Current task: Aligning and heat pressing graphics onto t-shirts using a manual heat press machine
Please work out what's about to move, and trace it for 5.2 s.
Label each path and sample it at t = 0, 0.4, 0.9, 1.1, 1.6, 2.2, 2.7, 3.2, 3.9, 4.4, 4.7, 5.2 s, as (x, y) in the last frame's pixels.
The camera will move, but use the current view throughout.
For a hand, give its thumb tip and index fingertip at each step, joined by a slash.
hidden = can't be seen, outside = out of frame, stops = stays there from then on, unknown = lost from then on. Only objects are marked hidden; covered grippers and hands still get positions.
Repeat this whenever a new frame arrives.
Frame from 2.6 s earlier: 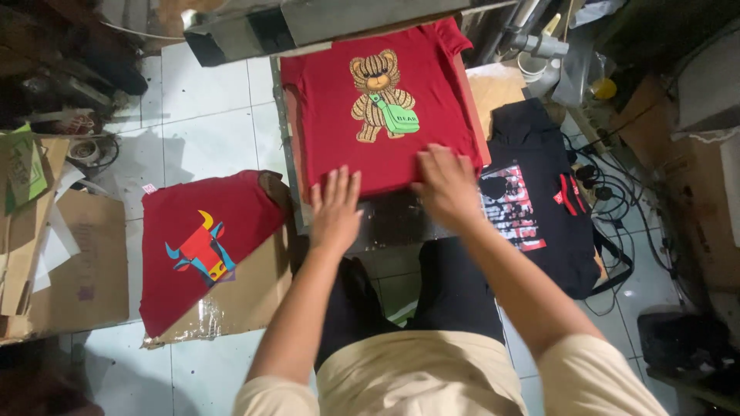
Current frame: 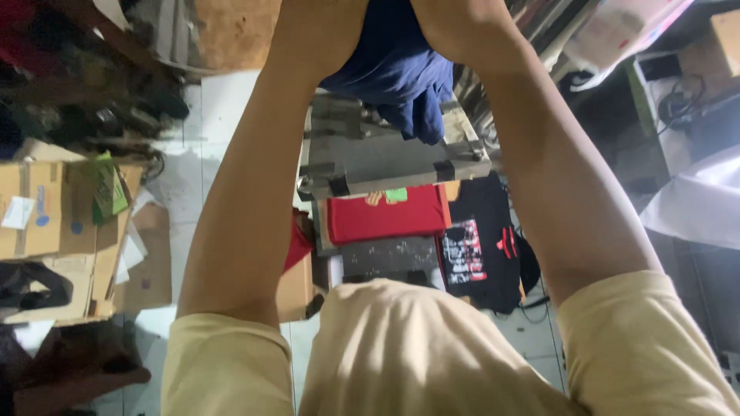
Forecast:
heat press handle wrapped in blue cloth: (391, 52) (395, 162) (398, 215) (397, 214) (396, 212) (395, 211) (394, 210) (395, 212) (399, 199) (397, 113) (390, 55) (389, 56)
grey heat press upper platen: (393, 150) (385, 155) (385, 163) (385, 164) (385, 163) (385, 163) (383, 162) (384, 165) (388, 162) (387, 173) (387, 152) (388, 149)
left hand: outside/(366, 14) (395, 191)/(383, 189) (391, 242)/(390, 235) (395, 246)/(389, 239) (394, 242)/(389, 237) (389, 236)/(386, 237) (389, 236)/(388, 236) (388, 238)/(387, 237) (397, 245)/(394, 214) (371, 85)/(385, 68) outside/(359, 5) outside
right hand: (401, 5)/(416, 26) (403, 194)/(408, 188) (397, 251)/(403, 233) (396, 252)/(401, 234) (397, 255)/(401, 236) (401, 256)/(401, 237) (401, 256)/(402, 237) (401, 256)/(403, 237) (409, 241)/(408, 218) (420, 82)/(410, 63) outside outside

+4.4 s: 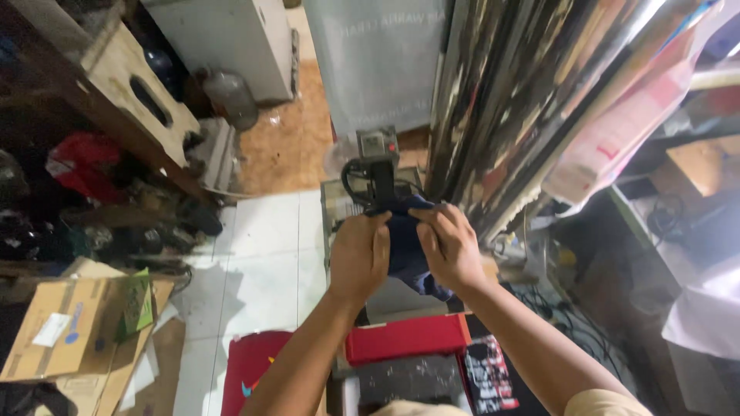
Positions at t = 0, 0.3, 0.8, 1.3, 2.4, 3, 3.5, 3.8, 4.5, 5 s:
red t-shirt with teddy bear print: (407, 339) (407, 339) (407, 339) (397, 311) (397, 308) (401, 339) (402, 339) (404, 338) (406, 344) (407, 345)
heat press handle wrapped in blue cloth: (405, 237) (397, 193) (397, 195) (424, 220) hidden hidden hidden hidden hidden hidden
grey heat press upper platen: (399, 289) (398, 271) (399, 269) (402, 261) (402, 261) (402, 261) (402, 261) (402, 261) hidden hidden
sliding lower platen with orange-red pad: (407, 341) (407, 341) (407, 341) (400, 314) (398, 304) (404, 335) stops
left hand: (383, 228)/(393, 213) (373, 154)/(373, 177) (371, 149)/(370, 150) (395, 344)/(398, 334) (360, 344)/(349, 343) (362, 394)/(347, 390) (359, 378)/(344, 368) (356, 365)/(354, 363) (364, 388)/(353, 387) (357, 356)/(353, 354)
right hand: (420, 225)/(411, 211) (412, 152)/(409, 155) (415, 152)/(414, 148) (420, 324)/(421, 322) (451, 324)/(464, 317) (458, 372)/(473, 357) (461, 361)/(471, 353) (467, 348)/(470, 348) (464, 377)/(473, 373) (457, 343)/(464, 337)

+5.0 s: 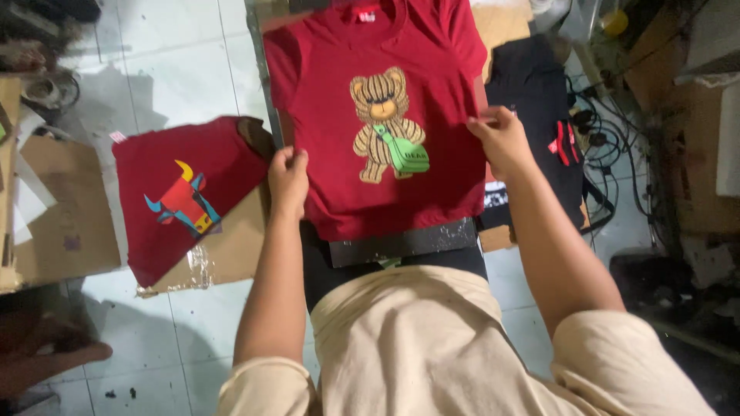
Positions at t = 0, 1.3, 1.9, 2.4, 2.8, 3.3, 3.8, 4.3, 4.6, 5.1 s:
red t-shirt with teddy bear print: (384, 118) (376, 94) (378, 108) (371, 107) (362, 142) (144, 194) (160, 193) (164, 191) (171, 189) (173, 189)
left hand: (303, 148)/(298, 149) (291, 157)/(278, 151) (314, 180)/(302, 163) (297, 181)/(296, 175) (233, 175)/(229, 170) outside (132, 270)/(133, 264) (133, 275)/(134, 274) (145, 279)/(146, 275) (158, 280)/(159, 279)
right hand: (466, 120)/(476, 112) (479, 126)/(487, 124) (480, 147)/(477, 138) (476, 148)/(476, 142) (518, 100)/(508, 95) (250, 67)/(262, 81) (247, 156)/(246, 160) (263, 153)/(258, 152) (273, 162)/(270, 163) (271, 168)/(277, 174)

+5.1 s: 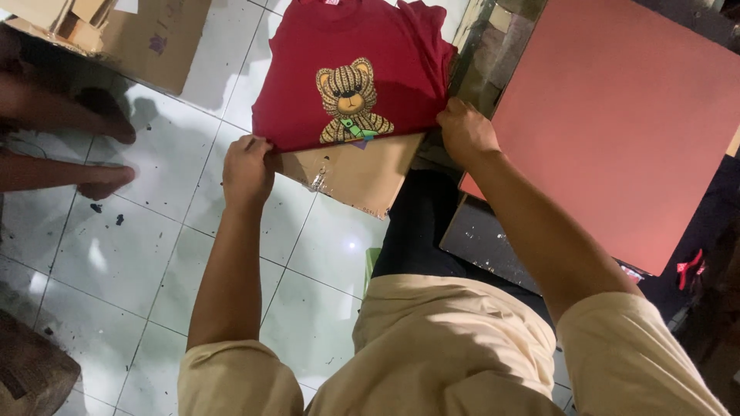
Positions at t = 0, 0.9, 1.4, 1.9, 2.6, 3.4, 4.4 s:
red t-shirt with teddy bear print: (350, 79) (356, 79) (386, 93) stops
black t-shirt with red and white photo print: (691, 248) (691, 248) (691, 248) (691, 248) (668, 253) outside outside
left hand: (269, 154)/(270, 153) (300, 167)/(286, 138) (347, 156)/(340, 127) (589, 226)/(592, 202) (624, 251)/(621, 236) outside (644, 107)/(681, 107)
right hand: (447, 122)/(448, 133) (395, 151)/(407, 119) (438, 156)/(453, 133) (634, 244)/(641, 234) (617, 270)/(614, 270) outside outside

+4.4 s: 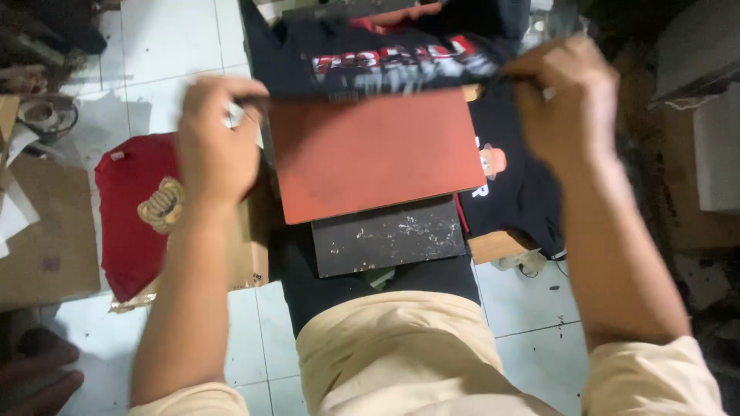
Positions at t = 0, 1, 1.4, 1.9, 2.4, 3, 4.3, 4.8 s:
black t-shirt with red and white photo print: (387, 55) (371, 121) (373, 116) (377, 126) (364, 81) (376, 99) (368, 116) (370, 117)
left hand: (254, 106)/(261, 93) (309, 178)/(299, 175) (302, 150)/(296, 157) (280, 117)/(264, 88) (309, 127)/(299, 133) (258, 112)/(252, 105) (312, 181)/(305, 183) (293, 160)/(278, 162)
right hand: (528, 86)/(508, 72) (454, 155)/(463, 150) (464, 122)/(468, 120) (476, 87)/(486, 40) (429, 110)/(437, 103) (506, 71)/(524, 36) (461, 163)/(465, 165) (468, 131)/(468, 128)

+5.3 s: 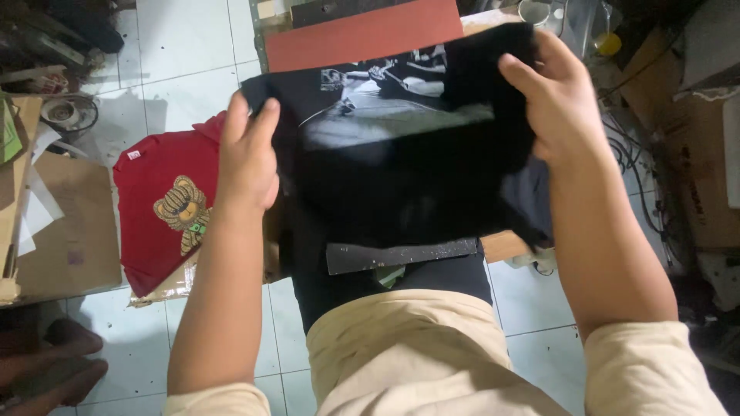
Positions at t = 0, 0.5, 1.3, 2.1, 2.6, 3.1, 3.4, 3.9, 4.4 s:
black t-shirt with red and white photo print: (393, 133) (373, 76) (372, 119) (375, 112) (371, 98) (363, 64) (361, 58) (368, 66) (367, 73)
sliding lower platen with orange-red pad: (376, 110) (376, 110) (376, 110) (378, 106) (371, 88) (364, 58) (363, 52) (370, 58) (369, 59)
left hand: (266, 97)/(267, 90) (278, 98)/(269, 90) (311, 181)/(298, 187) (322, 221)/(305, 199) (319, 205)/(303, 182) (312, 161)/(296, 139) (320, 161)/(295, 129) (330, 157)/(314, 137) (351, 150)/(344, 125)
right hand: (506, 54)/(510, 34) (475, 59)/(479, 52) (462, 156)/(474, 148) (472, 195)/(481, 168) (466, 177)/(475, 151) (458, 130)/(465, 104) (443, 137)/(459, 90) (436, 130)/(448, 104) (406, 141)/(410, 110)

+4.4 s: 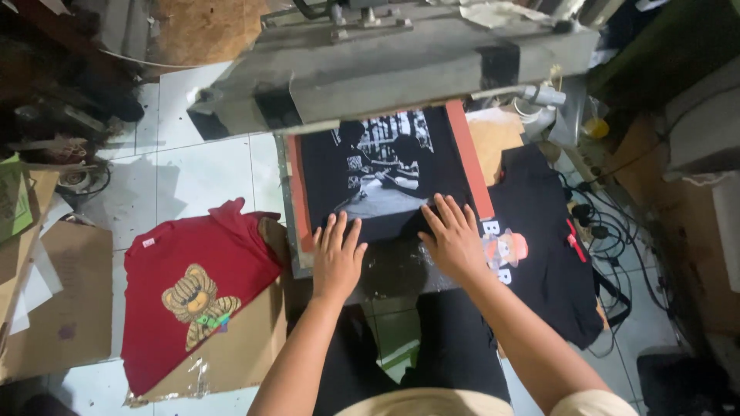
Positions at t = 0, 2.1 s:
grey heat press upper platen: (387, 69) outside

